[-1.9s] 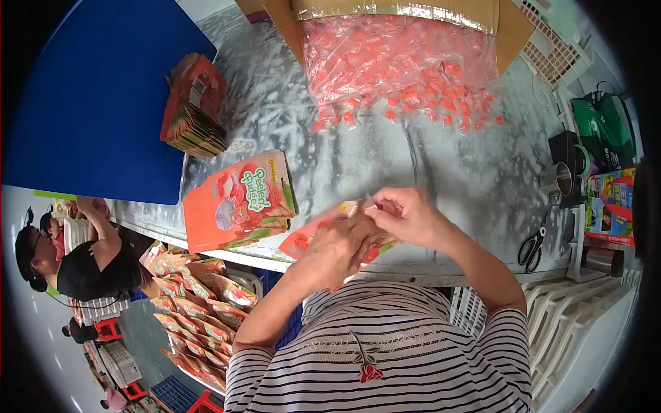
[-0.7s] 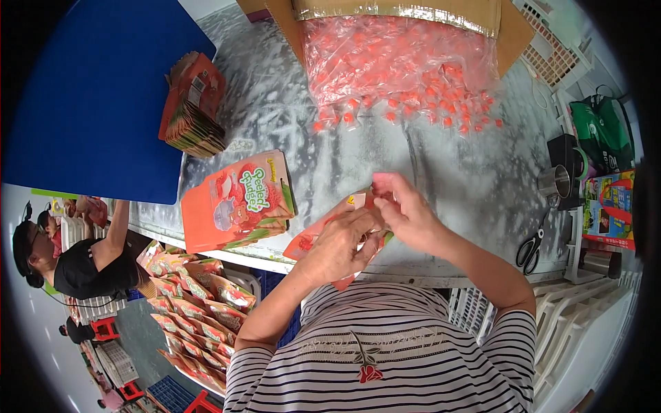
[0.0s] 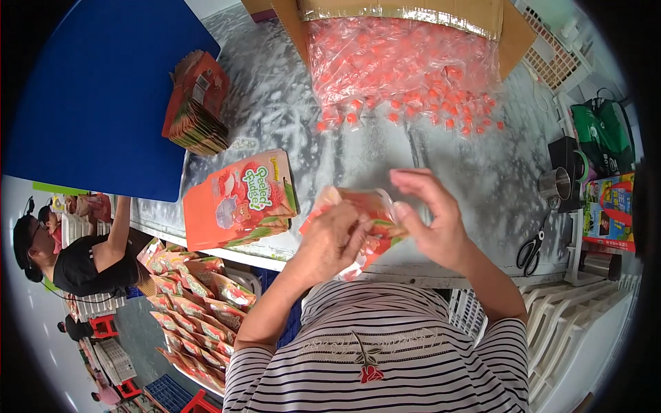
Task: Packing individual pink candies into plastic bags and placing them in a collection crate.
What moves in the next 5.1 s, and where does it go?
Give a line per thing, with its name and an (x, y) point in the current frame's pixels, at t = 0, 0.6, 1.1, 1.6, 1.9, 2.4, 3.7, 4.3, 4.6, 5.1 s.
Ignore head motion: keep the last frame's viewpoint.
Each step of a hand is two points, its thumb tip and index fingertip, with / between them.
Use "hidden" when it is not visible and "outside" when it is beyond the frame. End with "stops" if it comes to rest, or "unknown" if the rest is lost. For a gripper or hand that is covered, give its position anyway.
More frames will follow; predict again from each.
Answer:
red Peeled Fudge pouch: (353, 225) (347, 200) (328, 223) (321, 234) (305, 247) (338, 258) (348, 263) (340, 264) stops
handful of wrapped pink candies: hidden hidden hidden hidden (408, 179) (396, 191) stops
left hand: (369, 228)/(364, 225) (330, 201)/(324, 200) (288, 190)/(288, 198) (306, 215)/(302, 216) (301, 212)/(297, 218) (342, 244)/(337, 242) (361, 256)/(356, 248) (347, 255)/(337, 250) (348, 252)/(342, 246) (348, 253)/(342, 245)
right hand: (396, 213)/(392, 180) (386, 240)/(400, 183) (375, 257)/(378, 243) (441, 135)/(457, 112) (433, 180)/(439, 159) (469, 171)/(464, 166) (451, 166)/(447, 166) (458, 183)/(458, 172) (426, 194)/(434, 163) (442, 195)/(441, 178)

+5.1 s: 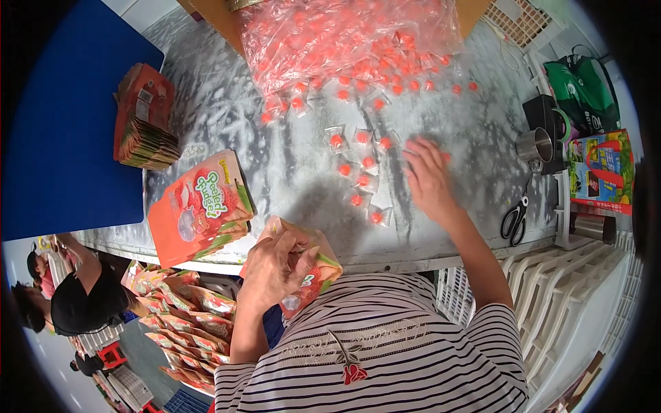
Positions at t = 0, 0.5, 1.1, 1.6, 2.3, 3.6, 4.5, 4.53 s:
red Peeled Fudge pouch: (306, 264) (301, 266) (303, 270) (293, 255) (307, 239) (299, 239) stops
handful of wrapped pink candies: hidden hidden (434, 173) (433, 172) (410, 183) hidden hidden hidden
handful of wrapped pink candies: (357, 173) (357, 173) (347, 156) (345, 157) (345, 157) (345, 157) (364, 181) (351, 188)
left hand: (310, 251)/(302, 244) (312, 253)/(303, 244) (309, 256)/(299, 250) (290, 236)/(282, 235) (331, 240)/(321, 229) (315, 243)/(307, 239) stops
right hand: (409, 171)/(405, 153) (405, 180)/(404, 163) (340, 186)/(352, 143) (420, 173)/(433, 147) (410, 156)/(403, 153) (363, 171)/(354, 154) (364, 153)/(361, 163) (352, 159)/(349, 170)

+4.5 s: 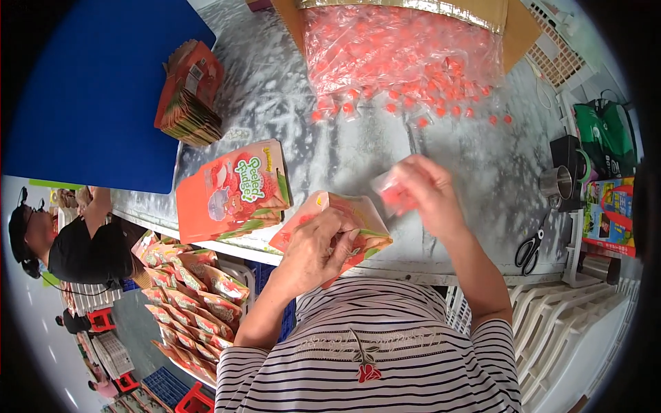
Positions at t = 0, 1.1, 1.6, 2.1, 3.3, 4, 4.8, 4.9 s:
red Peeled Fudge pouch: (339, 229) (347, 219) (371, 240) (384, 264) (378, 241) (377, 247) (378, 241) (379, 234)
left hand: (355, 235)/(347, 230) (326, 228)/(303, 196) (360, 247)/(372, 227) (380, 259)/(396, 229) (345, 214)/(355, 218) (365, 224)/(367, 217) (352, 206)/(358, 205) (357, 209)/(345, 191)
right hand: (399, 167)/(394, 177) (391, 239)/(387, 232) (406, 265)/(405, 251) (397, 284)/(409, 262) (401, 212)/(395, 207) (395, 225)/(387, 214) (410, 207)/(402, 201) (429, 196)/(421, 192)

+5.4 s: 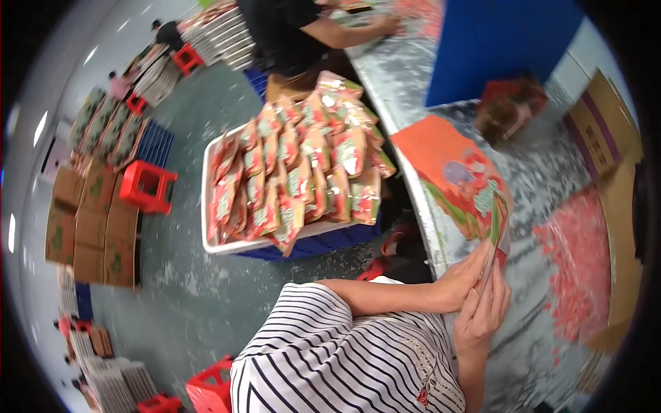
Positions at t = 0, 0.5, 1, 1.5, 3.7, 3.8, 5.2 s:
red Peeled Fudge pouch: (494, 243) (259, 153) (220, 192) (219, 176) hidden hidden hidden
red Peeled Fudge pouch: (452, 173) (452, 173) (452, 173) (452, 173) (450, 275) (449, 275) (435, 263)
left hand: (484, 296)/(490, 234) (294, 174)/(279, 145) (240, 197)/(230, 184) (339, 154)/(327, 125) (454, 301)/(470, 300) (453, 304)/(468, 303) (468, 274)/(475, 269)
right hand: (477, 288)/(490, 265) (402, 251)/(400, 229) (424, 265)/(425, 255) (446, 274)/(443, 271) (470, 308)/(467, 316) (469, 309)/(466, 315) (564, 322)/(565, 321)

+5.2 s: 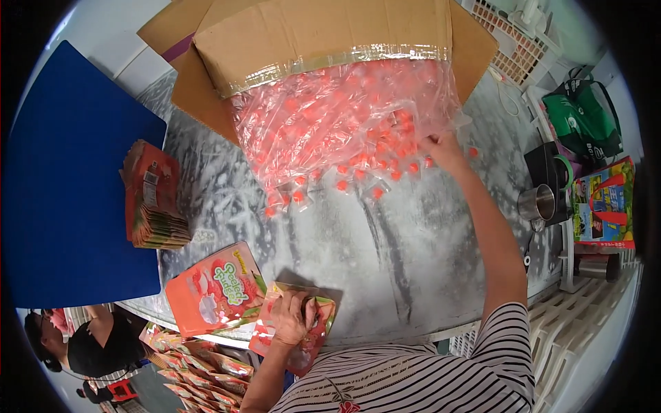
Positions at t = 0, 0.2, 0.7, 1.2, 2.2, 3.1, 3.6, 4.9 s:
red Peeled Fudge pouch: (294, 326) (294, 327) (290, 327) (293, 326) (296, 320) (294, 323) (293, 342) (292, 337)
left hand: (310, 300)/(306, 293) (309, 301)/(305, 293) (305, 300)/(301, 293) (309, 299)/(304, 291) (309, 293)/(307, 288) (309, 298)/(306, 295) (315, 322)/(312, 321) (316, 312)/(313, 311)
right hand: (423, 132)/(422, 128) (403, 136)/(402, 131) (356, 171)/(359, 143) (326, 171)/(336, 138) (375, 221)/(382, 185) (343, 286)/(335, 259) (339, 288)/(327, 269) (384, 245)/(380, 229)

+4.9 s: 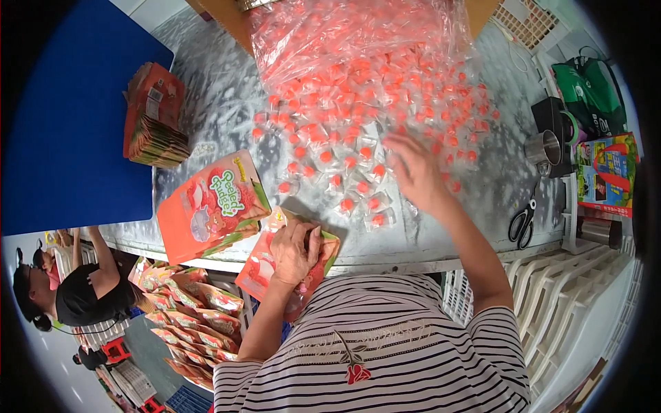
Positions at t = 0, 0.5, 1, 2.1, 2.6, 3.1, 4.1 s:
red Peeled Fudge pouch: (288, 262) (289, 262) (289, 262) (293, 258) (292, 270) (280, 269) (301, 249)
handful of wrapped pink candies: (366, 204) (359, 210) (368, 221) (356, 231) (358, 231) (352, 237) (358, 222)
left hand: (316, 230)/(313, 230) (319, 229)/(315, 229) (317, 229)/(314, 229) (335, 244)/(330, 233) (334, 259)/(325, 253) (318, 258)/(312, 253) (345, 249)/(333, 243)
right hand: (394, 158)/(389, 142) (351, 230)/(346, 208) (413, 197)/(411, 173) (358, 248)/(350, 215) (356, 247)/(345, 236) (346, 254)/(335, 217) (343, 214)/(343, 216)

